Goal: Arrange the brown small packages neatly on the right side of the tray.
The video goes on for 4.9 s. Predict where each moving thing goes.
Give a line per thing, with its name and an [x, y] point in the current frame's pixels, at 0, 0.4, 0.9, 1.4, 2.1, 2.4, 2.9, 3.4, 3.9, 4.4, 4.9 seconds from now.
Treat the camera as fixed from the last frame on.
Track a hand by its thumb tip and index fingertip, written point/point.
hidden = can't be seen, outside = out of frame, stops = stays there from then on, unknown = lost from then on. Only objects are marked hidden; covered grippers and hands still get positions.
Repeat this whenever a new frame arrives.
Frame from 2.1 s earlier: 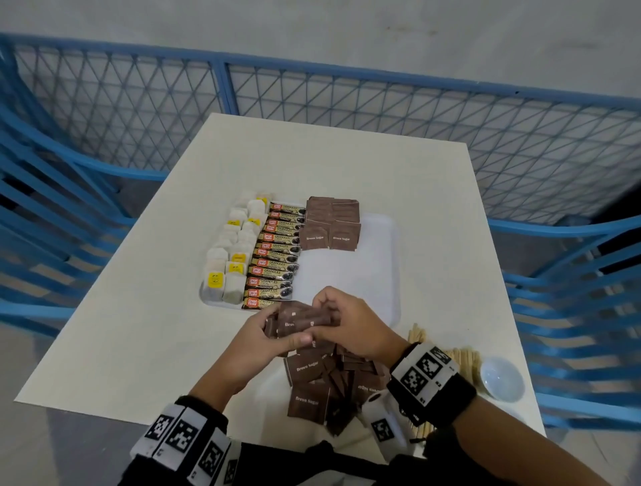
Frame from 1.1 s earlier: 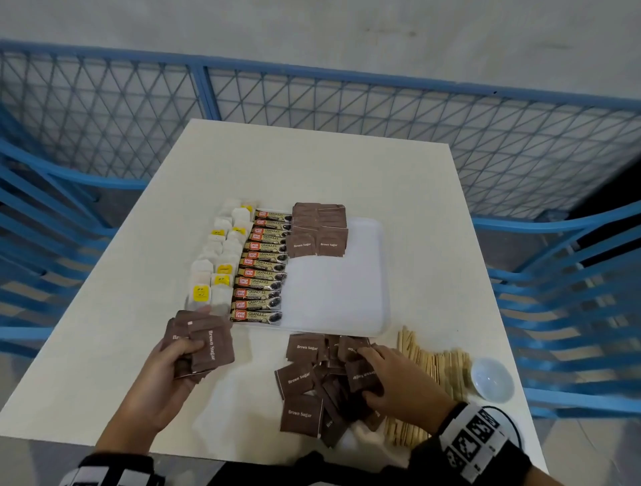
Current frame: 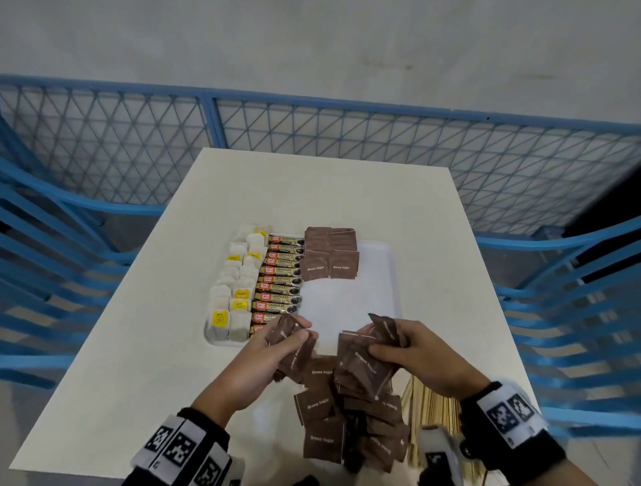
stack of brown sugar packets: [291, 346] [298, 324] [283, 318] [255, 321] [274, 332] [277, 330] [256, 317] [241, 315] [250, 310] [259, 310] [253, 306]
small bunch of brown sugar packets: [368, 356] [321, 305] hidden hidden hidden hidden hidden hidden hidden hidden hidden
brown sugar packet: hidden hidden hidden [367, 358] [324, 309] [304, 297] [325, 288] [316, 272] [314, 269] [310, 262] [310, 262]
left hand: [304, 332]/[312, 327] [320, 322]/[316, 302] [306, 327]/[304, 304] [271, 323]/[268, 306] [282, 348]/[297, 322] [287, 343]/[301, 322] [268, 323]/[275, 305] [252, 318]/[257, 303] [267, 309]/[265, 299] [267, 297]/[275, 292] [261, 308]/[265, 293]
right hand: [372, 348]/[358, 339] [316, 306]/[304, 284] [271, 351]/[302, 277] [362, 354]/[370, 335] [333, 301]/[345, 302] [318, 303]/[319, 300] [336, 299]/[338, 297] [324, 277]/[329, 277] [323, 271]/[332, 269] [267, 306]/[269, 281] [305, 281]/[302, 273]

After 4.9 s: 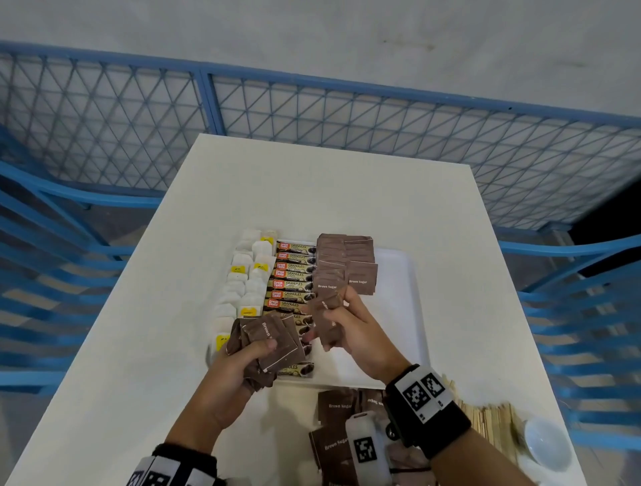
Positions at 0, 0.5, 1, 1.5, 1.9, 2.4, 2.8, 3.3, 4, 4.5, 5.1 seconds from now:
stack of brown sugar packets: [267, 347] [284, 362] [279, 361] [271, 358] [275, 353] [277, 351] [271, 355] [267, 373] [268, 361] [260, 357] [268, 353]
brown sugar packet: [325, 314] [330, 339] [322, 323] [365, 293] [360, 288] stops
brown sugar packet: hidden hidden hidden hidden hidden hidden [306, 340] [316, 342] [323, 315] [331, 292] [330, 294]
left hand: [277, 349]/[281, 331] [298, 376]/[308, 349] [290, 373]/[298, 348] [287, 367]/[288, 340] [287, 359]/[289, 337] [285, 353]/[289, 336] [284, 361]/[291, 339] [283, 390]/[294, 359] [281, 364]/[290, 346] [275, 357]/[279, 333] [294, 356]/[288, 331]
right hand: [325, 311]/[322, 302] [314, 356]/[311, 338] [324, 331]/[326, 318] [369, 298]/[377, 293] [367, 290]/[381, 278] [351, 285]/[358, 283] [302, 339]/[301, 339] [316, 334]/[303, 323] [332, 329]/[328, 326] [339, 300]/[345, 298] [319, 296]/[326, 304]

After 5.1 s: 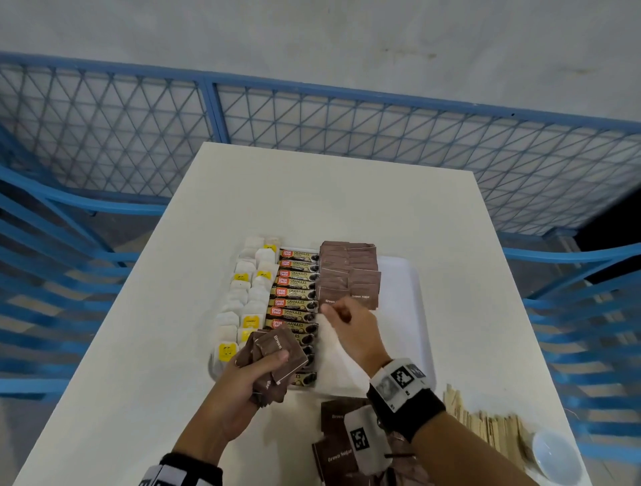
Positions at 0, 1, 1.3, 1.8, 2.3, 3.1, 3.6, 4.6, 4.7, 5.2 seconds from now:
stack of brown sugar packets: [270, 363] [267, 370] [263, 371] [264, 369] [272, 368] [272, 376] [258, 370] stops
brown sugar packet: hidden [307, 345] [350, 314] [364, 302] stops
brown sugar packet: hidden hidden hidden hidden hidden [295, 334] [337, 319] [332, 308] stops
brown sugar packet: hidden hidden hidden hidden hidden hidden hidden [275, 360] [278, 359] [299, 346]
left hand: [297, 367]/[290, 340] [288, 356]/[290, 347] [277, 352]/[285, 342] [271, 358]/[279, 344] [281, 357]/[287, 342] [287, 349]/[289, 341] [266, 363]/[276, 342] [273, 357]/[274, 346] [275, 356]/[277, 345] [283, 351]/[283, 344]
right hand: [322, 305]/[329, 313] [308, 364]/[305, 344] [353, 330]/[350, 324] [370, 311]/[374, 311] [373, 310]/[378, 319] [297, 348]/[303, 345] [346, 324]/[341, 324] [340, 307]/[351, 302] [328, 306]/[333, 310] [296, 355]/[293, 345]

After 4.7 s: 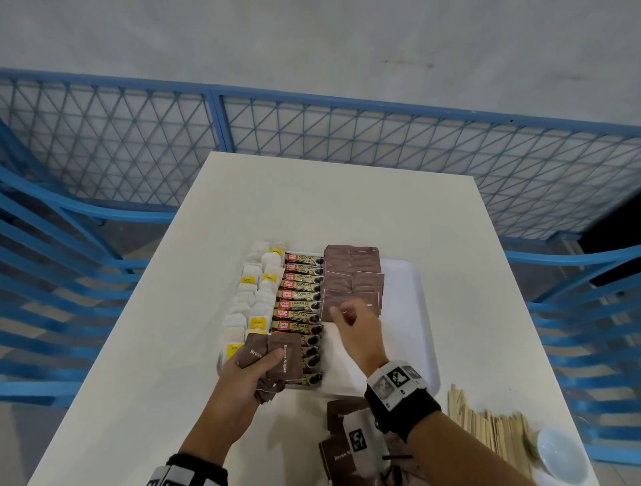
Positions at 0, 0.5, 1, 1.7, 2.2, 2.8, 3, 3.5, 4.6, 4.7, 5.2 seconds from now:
stack of brown sugar packets: [269, 363] [268, 364] [277, 363] [278, 363] [281, 367] [284, 367] [283, 367] [280, 373] [281, 366] [282, 366] [294, 379]
brown sugar packet: [285, 356] [305, 343] [313, 346] [364, 318] [368, 310] stops
brown sugar packet: hidden hidden hidden hidden [287, 355] [295, 351] [296, 347] [330, 324] [333, 316] stops
brown sugar packet: hidden hidden hidden hidden hidden hidden hidden [280, 359] [287, 350] [289, 349] [321, 344]
left hand: [282, 354]/[284, 344] [290, 349]/[290, 342] [306, 354]/[296, 338] [285, 361]/[291, 346] [291, 361]/[294, 348] [300, 354]/[300, 343] [294, 347]/[300, 338] [283, 367]/[289, 353] [288, 360]/[291, 348] [290, 360]/[293, 348] [297, 376]/[305, 346]
right hand: [333, 307]/[338, 311] [302, 353]/[299, 344] [314, 356]/[314, 349] [371, 329]/[373, 328] [376, 317]/[381, 317] [311, 336]/[318, 351] [299, 358]/[308, 357] [336, 334]/[343, 335] [340, 317]/[349, 319] [326, 321]/[331, 332] [332, 351]/[332, 352]

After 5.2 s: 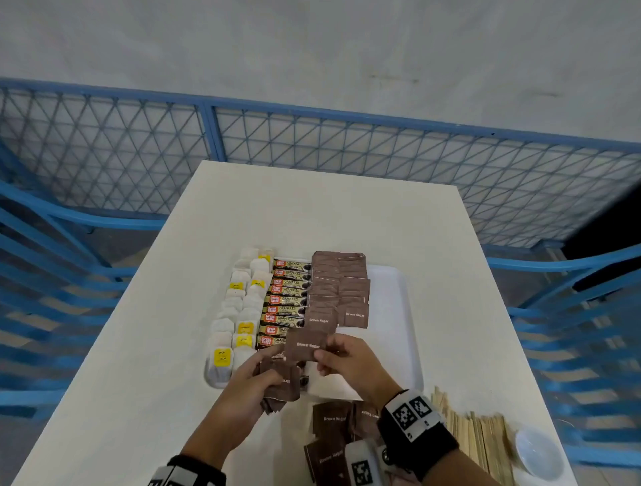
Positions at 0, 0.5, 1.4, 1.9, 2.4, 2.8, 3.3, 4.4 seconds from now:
stack of brown sugar packets: [279, 382] [276, 378] [287, 378] [289, 393] [287, 367] [242, 379] [257, 366] hidden
brown sugar packet: [306, 346] [355, 322] [352, 315] [352, 315] [352, 315] [352, 315] [352, 315] hidden
brown sugar packet: hidden hidden [304, 361] [318, 363] [315, 359] [333, 327] [325, 325] [326, 326]
brown sugar packet: hidden hidden hidden hidden hidden hidden [263, 355] [358, 333]
left hand: [282, 378]/[291, 349] [283, 371]/[283, 346] [296, 366]/[294, 348] [303, 359]/[312, 370] [302, 359]/[306, 348] [245, 379]/[255, 347] [266, 365]/[267, 336] [304, 351]/[318, 337]
right hand: [317, 354]/[317, 354] [365, 328]/[370, 326] [299, 368]/[300, 360] [322, 373]/[331, 368] [319, 361]/[318, 356] [337, 334]/[344, 337] [332, 329]/[343, 327] [364, 340]/[364, 335]

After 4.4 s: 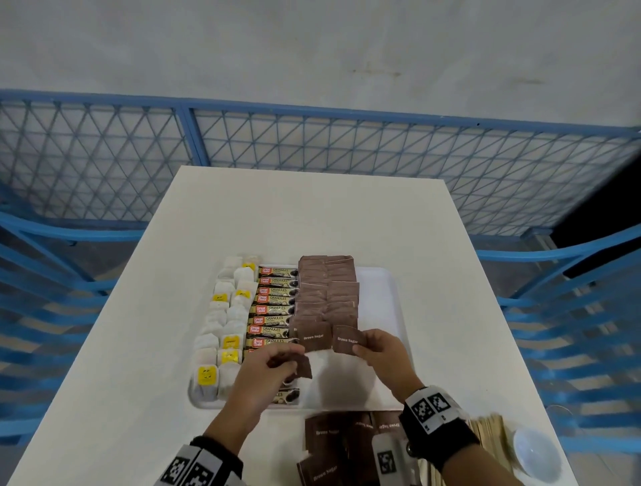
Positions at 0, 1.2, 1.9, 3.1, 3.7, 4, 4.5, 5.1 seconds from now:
brown sugar packet: [294, 365] [315, 344] stops
handful of brown sugar packets: hidden hidden [335, 460] [289, 453] outside outside [351, 468] [312, 443]
few brown sugar packets: hidden hidden hidden hidden [394, 481] [401, 476] [414, 446] [340, 419]
left hand: [292, 365]/[305, 350] [314, 344]/[309, 343] outside/[329, 445] [304, 455]/[319, 421] outside/[368, 479] [354, 477]/[384, 443] outside [334, 436]/[344, 419]
right hand: [355, 348]/[355, 342] [366, 334]/[370, 329] [370, 457]/[358, 434] [303, 444]/[315, 440] outside/[390, 466] outside/[389, 450] [409, 449]/[401, 435] [323, 433]/[315, 414]

